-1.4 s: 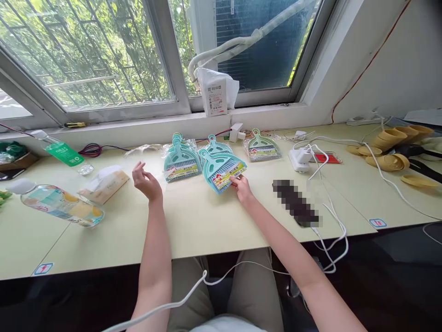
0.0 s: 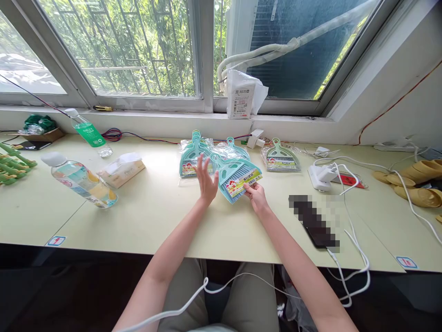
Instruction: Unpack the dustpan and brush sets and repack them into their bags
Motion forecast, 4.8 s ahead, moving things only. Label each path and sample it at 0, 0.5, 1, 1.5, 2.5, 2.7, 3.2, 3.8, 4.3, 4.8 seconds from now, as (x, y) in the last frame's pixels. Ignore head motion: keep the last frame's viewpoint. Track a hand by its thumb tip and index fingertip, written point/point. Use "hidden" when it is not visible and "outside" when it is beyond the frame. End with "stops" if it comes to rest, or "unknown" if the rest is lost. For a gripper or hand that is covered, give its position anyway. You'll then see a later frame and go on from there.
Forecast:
blue bagged dustpan and brush set: (235, 176) (236, 173) (242, 169) (245, 170) (224, 185) (226, 183) (229, 182) (235, 177) (240, 173) (247, 171)
left hand: (217, 171)/(209, 157) (226, 174)/(222, 163) (232, 176)/(224, 166) (230, 183)/(238, 169) (233, 185)/(239, 175) (230, 185)/(237, 173) (229, 189)/(241, 175) (237, 193)/(247, 181) (243, 191)/(253, 179) (244, 183)/(243, 177)
right hand: (243, 183)/(244, 180) (244, 182)/(245, 180) (247, 180)/(249, 178) (248, 180)/(251, 178) (235, 189)/(236, 185) (235, 188)/(237, 184) (237, 187)/(238, 183) (242, 183)/(243, 181) (247, 181)/(249, 179) (253, 179)/(255, 177)

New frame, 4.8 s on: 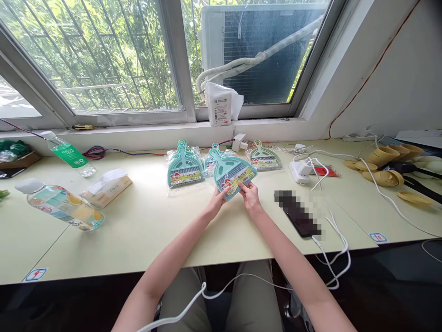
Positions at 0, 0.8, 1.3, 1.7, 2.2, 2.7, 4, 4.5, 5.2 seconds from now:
blue bagged dustpan and brush set: (232, 174) (227, 176) (218, 179) (230, 173) (231, 173) (232, 173) (231, 172) (219, 170) (225, 172)
left hand: (230, 186)/(229, 181) (206, 174)/(220, 172) (213, 178)/(226, 178) (222, 181)/(221, 176) (221, 181)/(219, 178) (215, 178)/(218, 176) (226, 184)/(224, 179) (213, 180)/(208, 173) (219, 184)/(218, 181)
right hand: (238, 181)/(240, 179) (235, 183)/(235, 179) (227, 186)/(226, 184) (235, 183)/(237, 182) (235, 183)/(237, 181) (236, 183)/(238, 181) (235, 183)/(237, 181) (239, 179)/(237, 180) (243, 177)/(242, 175)

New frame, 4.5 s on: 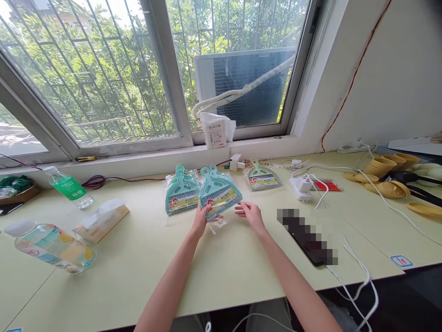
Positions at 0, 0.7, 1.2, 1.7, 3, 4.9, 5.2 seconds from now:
blue bagged dustpan and brush set: (218, 194) (224, 197) (229, 198) (228, 198) (217, 182) stops
light green dustpan: (261, 177) (261, 177) (261, 177) (261, 177) (261, 177) (231, 209) (223, 194)
green brush with gray bristles: (261, 178) (261, 178) (261, 178) (261, 178) (261, 178) (231, 210) (223, 195)
colorful label card: (263, 183) (263, 183) (263, 183) (263, 183) (263, 183) (226, 219) (225, 205)
clear plastic bag: (262, 180) (262, 180) (262, 180) (262, 180) (262, 180) (229, 211) (224, 197)
left hand: (213, 205)/(208, 197) (219, 210)/(218, 206) (221, 218)/(220, 201) (220, 212)/(220, 201) (213, 219)/(223, 214) unknown
right hand: (240, 202)/(237, 202) (242, 200)/(242, 198) (244, 202)/(246, 195) (246, 203)/(251, 198) (243, 184)/(247, 178) (212, 230)/(203, 232) (214, 226)/(207, 224)

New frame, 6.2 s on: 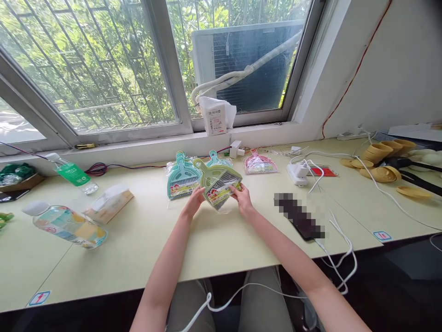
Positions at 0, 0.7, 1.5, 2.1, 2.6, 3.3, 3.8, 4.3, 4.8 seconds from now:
light green dustpan: (220, 183) (227, 181) (221, 190) (223, 198) (219, 196) (208, 201) (223, 205) (229, 210) (227, 213)
green brush with gray bristles: (221, 183) (229, 181) (222, 191) (223, 199) (249, 195) (247, 195) (225, 203) (227, 208) (225, 211)
colorful label card: (224, 192) (232, 188) (256, 172) (282, 184) stops
clear plastic bag: (222, 189) (142, 180) (146, 201) stops
left hand: (206, 188)/(210, 183) (137, 203)/(132, 198) (209, 188)/(210, 184) (218, 192)/(218, 185) (206, 190)/(206, 185) (197, 190)/(197, 192) (214, 192)/(214, 190) (222, 197)/(225, 196) (221, 198)/(221, 200)
right hand: (229, 186)/(232, 183) (236, 182)/(239, 180) (268, 173)/(257, 175) (227, 189)/(228, 189) (248, 176)/(241, 186) (253, 183)/(254, 184) (230, 186)/(231, 188) unknown

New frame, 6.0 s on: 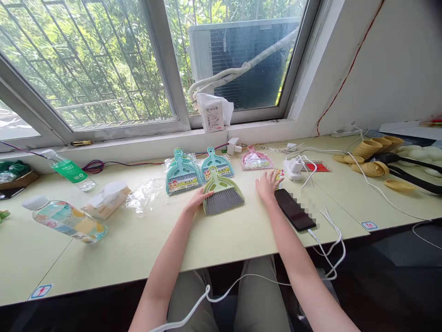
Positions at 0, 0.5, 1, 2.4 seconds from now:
light green dustpan: (222, 194) (220, 192) (221, 192) (216, 184)
green brush with gray bristles: (222, 193) (220, 192) (221, 192) (216, 184)
colorful label card: (278, 175) (263, 173) hidden (220, 191)
left hand: (215, 192)/(215, 187) (214, 191)/(213, 184) (214, 191)/(214, 184) (215, 190)/(208, 178)

